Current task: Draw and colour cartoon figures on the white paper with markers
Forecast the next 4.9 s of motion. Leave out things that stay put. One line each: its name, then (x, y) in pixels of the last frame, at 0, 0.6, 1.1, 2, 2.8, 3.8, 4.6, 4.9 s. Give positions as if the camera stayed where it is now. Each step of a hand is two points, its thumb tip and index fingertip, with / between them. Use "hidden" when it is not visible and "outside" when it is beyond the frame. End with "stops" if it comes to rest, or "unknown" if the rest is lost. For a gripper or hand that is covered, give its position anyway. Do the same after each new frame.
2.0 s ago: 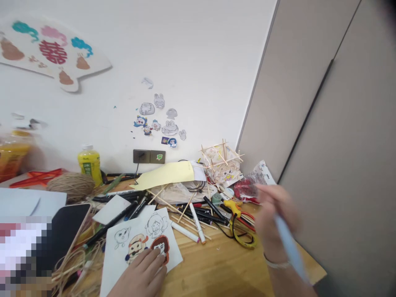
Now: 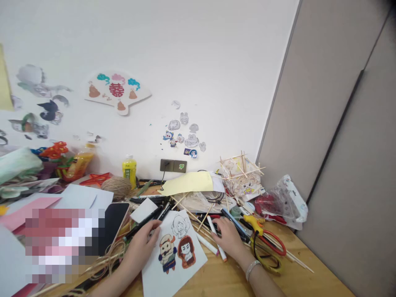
white paper with cartoon figures: (172, 252) (170, 258) (171, 262) (184, 267) (187, 266) (182, 245) (190, 249) (185, 240)
left hand: (159, 227)/(161, 226) (160, 228)/(161, 225) (165, 227)/(165, 225) (170, 235)/(170, 235) (171, 235)/(170, 231) (167, 230)/(163, 236) (178, 248)/(181, 248) (172, 234)/(173, 235)
right hand: (215, 231)/(212, 226) (219, 231)/(212, 225) (204, 239)/(202, 240) (204, 232)/(206, 238) (204, 230)/(206, 234) (207, 226)/(207, 228) (210, 223)/(209, 224) (202, 234)/(203, 224)

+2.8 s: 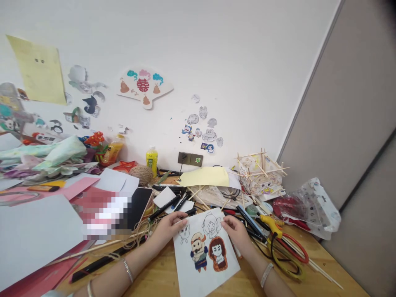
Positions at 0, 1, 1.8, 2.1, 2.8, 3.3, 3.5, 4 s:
white paper with cartoon figures: (205, 252) (200, 233) (207, 238) (202, 228) (204, 224) (203, 223) (197, 217) (186, 204)
white marker with pink ends: (227, 234) (227, 234) hidden hidden hidden hidden hidden (221, 229)
left hand: (189, 221)/(187, 218) (186, 216)/(182, 221) (196, 234)/(197, 235) (190, 221)/(190, 222) (188, 220)/(190, 219) (193, 227)/(195, 230) (189, 218)/(188, 220) (178, 210)/(178, 208)
right hand: (220, 222)/(221, 226) (223, 219)/(222, 221) (226, 216)/(225, 217) (218, 225)/(218, 216) (220, 227)/(214, 223) (218, 225)/(211, 224) (220, 227)/(214, 226) (225, 238)/(216, 231)

